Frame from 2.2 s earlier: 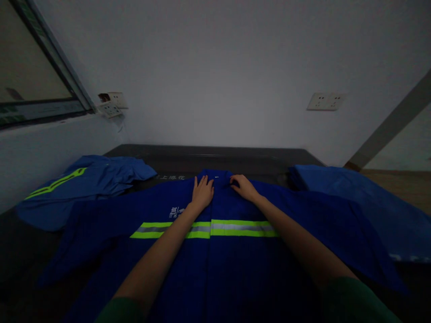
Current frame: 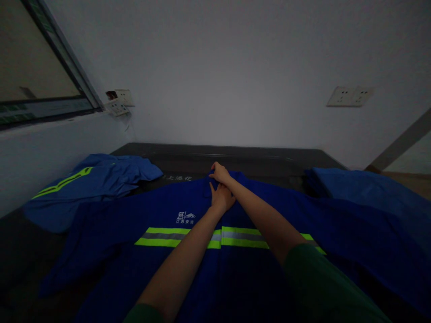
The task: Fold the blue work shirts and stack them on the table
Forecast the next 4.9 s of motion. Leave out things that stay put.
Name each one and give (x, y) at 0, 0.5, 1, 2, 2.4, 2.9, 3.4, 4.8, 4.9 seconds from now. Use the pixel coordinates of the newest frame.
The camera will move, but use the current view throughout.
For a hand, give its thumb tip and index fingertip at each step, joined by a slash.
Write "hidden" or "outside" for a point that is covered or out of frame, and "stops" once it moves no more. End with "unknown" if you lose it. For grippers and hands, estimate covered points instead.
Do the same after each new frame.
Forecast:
dark blue work shirt with reflective stripes: (220, 271) (220, 271) (219, 272) (218, 267) (219, 269) (229, 286) stops
left hand: (236, 192)/(232, 181) (228, 185)/(229, 178) (215, 184)/(214, 175) (214, 171)/(212, 169) (212, 172)/(212, 168) (217, 181)/(213, 172) (207, 224)/(209, 209) outside outside
right hand: (211, 175)/(212, 169) (220, 168)/(218, 165) (235, 184)/(240, 176) (236, 184)/(240, 176) (237, 183)/(240, 174) (233, 187)/(238, 178) (256, 209)/(257, 194) unknown

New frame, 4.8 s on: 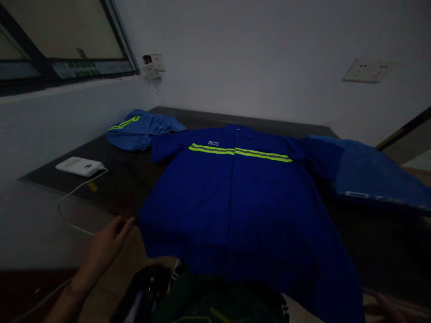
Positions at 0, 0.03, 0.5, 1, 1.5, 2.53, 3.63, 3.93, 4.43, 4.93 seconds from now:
dark blue work shirt with reflective stripes: (232, 190) (232, 190) (234, 196) (232, 187) (234, 183) (235, 184) (228, 187) (229, 187) (247, 187) (249, 189)
left hand: (137, 219)/(134, 225) (139, 224)/(137, 227) (139, 240)/(144, 237) (145, 176)/(143, 170) (156, 143)/(155, 144) (151, 149)/(147, 142) (139, 240)/(139, 243) (115, 236)/(110, 236) (167, 269)/(180, 258) (159, 255)/(163, 242)

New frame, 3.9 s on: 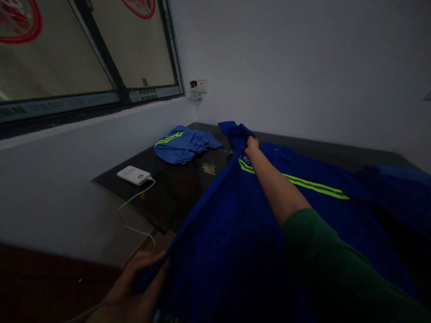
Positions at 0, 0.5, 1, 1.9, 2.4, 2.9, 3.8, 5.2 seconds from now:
dark blue work shirt with reflective stripes: (269, 215) (288, 218) (284, 217) (284, 220) (286, 219) (288, 218) (277, 213) (276, 218)
left hand: (171, 264)/(165, 260) (220, 321)/(232, 308) (203, 291)/(204, 273) (219, 297)/(212, 275) unknown
right hand: (246, 139)/(244, 137) (276, 161)/(281, 157) (291, 167)/(298, 156) (269, 178)/(269, 172) (270, 181)/(268, 175) (272, 186)/(269, 178) (294, 170)/(295, 162) (303, 183)/(301, 171)

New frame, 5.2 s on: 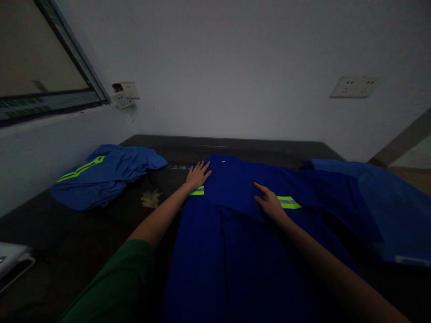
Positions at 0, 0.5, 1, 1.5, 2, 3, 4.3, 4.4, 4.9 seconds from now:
left hand: (212, 171)/(209, 162) (215, 185)/(211, 176) (209, 197)/(214, 185) (203, 207)/(216, 199) (215, 214)/(216, 210) (215, 206)/(215, 195) (210, 171)/(206, 164) (210, 171)/(206, 164) (202, 184)/(207, 179)
right hand: (255, 196)/(253, 182) (256, 218)/(251, 203) (234, 218)/(221, 209) (221, 211)/(222, 209) (221, 224)/(219, 220) (221, 211)/(219, 207) (210, 227)/(211, 209) (210, 227)/(211, 209) (210, 211)/(210, 206)

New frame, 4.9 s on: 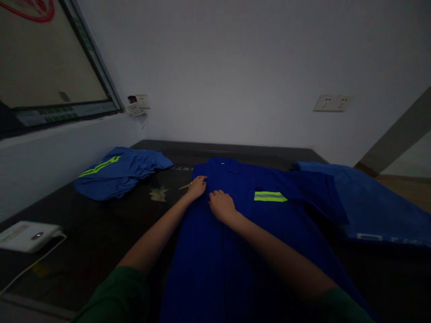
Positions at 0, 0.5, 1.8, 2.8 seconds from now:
left hand: (204, 182)/(208, 178) (209, 187)/(209, 180) (207, 186)/(209, 181) (212, 189)/(212, 182)
right hand: (211, 201)/(210, 198) (208, 204)/(213, 201) (207, 200)/(214, 199) (215, 220)/(214, 205)

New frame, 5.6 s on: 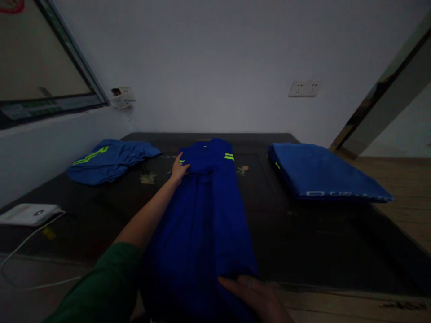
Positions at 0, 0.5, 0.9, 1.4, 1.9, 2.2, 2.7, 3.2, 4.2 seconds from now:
dark blue work shirt with reflective stripes: (205, 199) (197, 200) (197, 204) (195, 205) (198, 202) (197, 203) (190, 207) (190, 212) (191, 202)
left hand: (191, 166)/(184, 154) (179, 161)/(179, 153) (174, 168)/(174, 160) (202, 186)/(200, 191) (199, 168)/(200, 169) (197, 170)/(197, 169) (185, 297)/(175, 309) (190, 311)/(195, 307) (182, 254)/(192, 257)
right hand: (232, 317)/(216, 279) outside/(197, 291) outside/(196, 289) outside/(191, 300) outside/(186, 318) outside/(181, 322) (259, 305)/(251, 305) (230, 304)/(237, 305) (244, 254)/(235, 249)

